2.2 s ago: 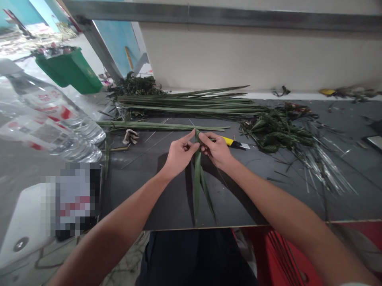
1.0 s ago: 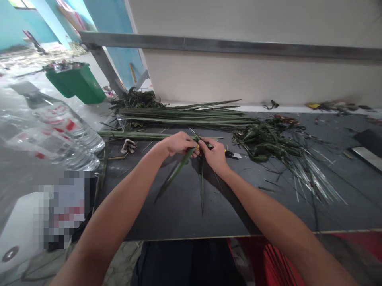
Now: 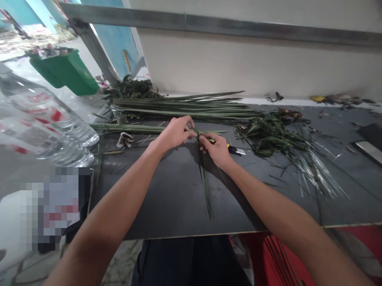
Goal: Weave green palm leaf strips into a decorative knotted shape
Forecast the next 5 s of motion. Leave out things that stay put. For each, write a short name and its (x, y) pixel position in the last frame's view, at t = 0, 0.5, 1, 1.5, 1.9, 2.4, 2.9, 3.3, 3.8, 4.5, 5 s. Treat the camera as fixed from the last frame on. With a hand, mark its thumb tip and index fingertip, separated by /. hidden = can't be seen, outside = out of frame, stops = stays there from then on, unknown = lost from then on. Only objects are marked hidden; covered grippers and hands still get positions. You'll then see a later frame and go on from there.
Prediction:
left hand: (195, 135)/(196, 128) (190, 136)/(193, 141) (190, 141)/(192, 145) (190, 136)/(191, 122) (178, 134)/(183, 128) (193, 143)/(190, 146) (193, 145)/(197, 145) (191, 139)/(188, 140) (188, 132)/(183, 133) (197, 147)/(194, 134) (200, 156)/(195, 134)
right hand: (199, 137)/(198, 138) (194, 140)/(195, 142) (193, 144)/(196, 147) (195, 143)/(198, 147) (198, 140)/(204, 144) (198, 141)/(203, 144) (197, 140)/(202, 143) (194, 142)/(200, 145) (193, 143)/(198, 146) (197, 139)/(202, 143) (197, 138)/(201, 142)

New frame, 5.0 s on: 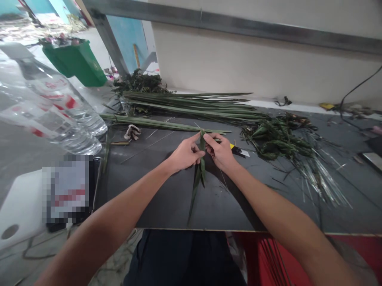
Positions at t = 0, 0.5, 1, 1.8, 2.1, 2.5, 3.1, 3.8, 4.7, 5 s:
left hand: (204, 153)/(201, 132) (203, 146)/(202, 129) (204, 145)/(204, 131) (197, 138)/(198, 141) (196, 139)/(194, 143) (195, 143)/(192, 148) (195, 136)/(188, 144) (189, 141)/(184, 143) (200, 148)/(194, 145) (197, 135)/(192, 135)
right hand: (204, 135)/(207, 140) (206, 133)/(209, 140) (206, 133)/(208, 139) (206, 135)/(212, 142) (203, 137)/(210, 145) (198, 144)/(197, 147) (199, 138)/(200, 141) (204, 134)/(206, 138) (203, 135)/(204, 137) (201, 136)/(202, 138)

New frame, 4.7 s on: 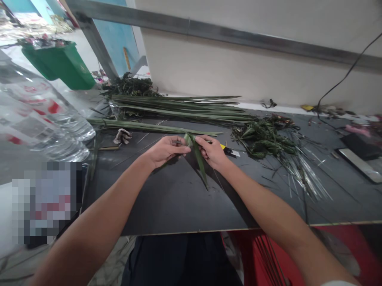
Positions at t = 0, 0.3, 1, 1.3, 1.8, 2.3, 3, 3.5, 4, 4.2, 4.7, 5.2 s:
left hand: (192, 151)/(186, 148) (189, 138)/(184, 138) (189, 145)/(186, 132) (189, 146)/(187, 130) (191, 153)/(194, 130) (197, 157)/(199, 133) (190, 148)/(197, 135) (190, 146)/(195, 137) (194, 142)/(192, 146) (195, 144)/(192, 150) (188, 143)/(189, 135) (186, 144)/(190, 134)
right hand: (195, 137)/(196, 140) (192, 138)/(194, 141) (194, 138)/(195, 140) (194, 137)/(195, 140) (197, 135)/(197, 138) (201, 133)/(204, 139) (195, 137)/(201, 144) (196, 136)/(202, 144) (195, 138)/(199, 139) (194, 139)/(197, 139) stops

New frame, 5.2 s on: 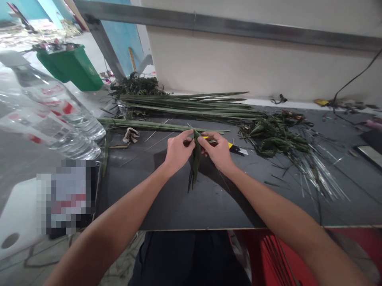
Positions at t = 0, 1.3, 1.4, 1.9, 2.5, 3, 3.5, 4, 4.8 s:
left hand: (192, 142)/(196, 131) (194, 136)/(197, 134) (197, 139)/(198, 135) (200, 145)/(199, 132) (197, 143)/(197, 134) (196, 137)/(196, 132) stops
right hand: (198, 138)/(201, 136) (201, 136)/(205, 137) (202, 135)/(205, 137) (200, 136)/(201, 138) (198, 138)/(199, 143) (210, 129)/(199, 140) (221, 120)/(224, 140) (223, 118)/(224, 138) (227, 115)/(227, 138)

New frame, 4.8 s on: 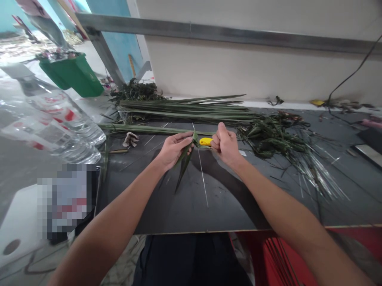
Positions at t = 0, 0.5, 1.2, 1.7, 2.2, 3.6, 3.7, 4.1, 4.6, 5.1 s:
left hand: (195, 139)/(195, 135) (196, 138)/(195, 134) (197, 143)/(198, 137) (197, 143)/(200, 138) (194, 145)/(197, 135) (197, 145)/(197, 140) (199, 147)/(197, 138) (198, 146)/(197, 135) (197, 144)/(196, 146) (196, 146)/(196, 150)
right hand: (223, 118)/(225, 141) (198, 138)/(197, 149) (196, 139)/(197, 147) (197, 140)/(201, 148) (198, 139)/(202, 147) (200, 138)/(203, 148) (199, 138)/(202, 149) (197, 140)/(201, 151) (197, 141)/(201, 152) (195, 144)/(194, 147)

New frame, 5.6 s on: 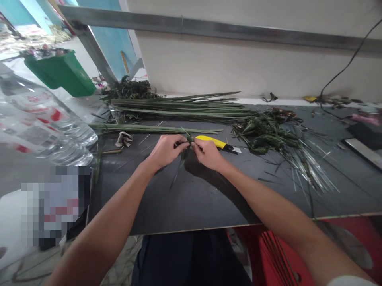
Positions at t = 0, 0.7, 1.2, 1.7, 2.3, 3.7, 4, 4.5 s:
knotted green palm leaf: (190, 141) (188, 147) (188, 149) (193, 138) (194, 136) (189, 140) stops
left hand: (188, 144)/(187, 146) (181, 145)/(188, 141) (182, 147)/(186, 147) (180, 130)/(171, 120) (194, 146)/(194, 133) (173, 129)/(177, 131) (187, 135)/(181, 139) (188, 142)/(189, 142)
right hand: (189, 143)/(195, 153) (189, 150)/(194, 156) (186, 151)/(189, 156) (193, 137)/(195, 146) (195, 134)/(201, 145) (190, 141)/(195, 148) (189, 141)/(197, 150) (191, 139)/(199, 150)

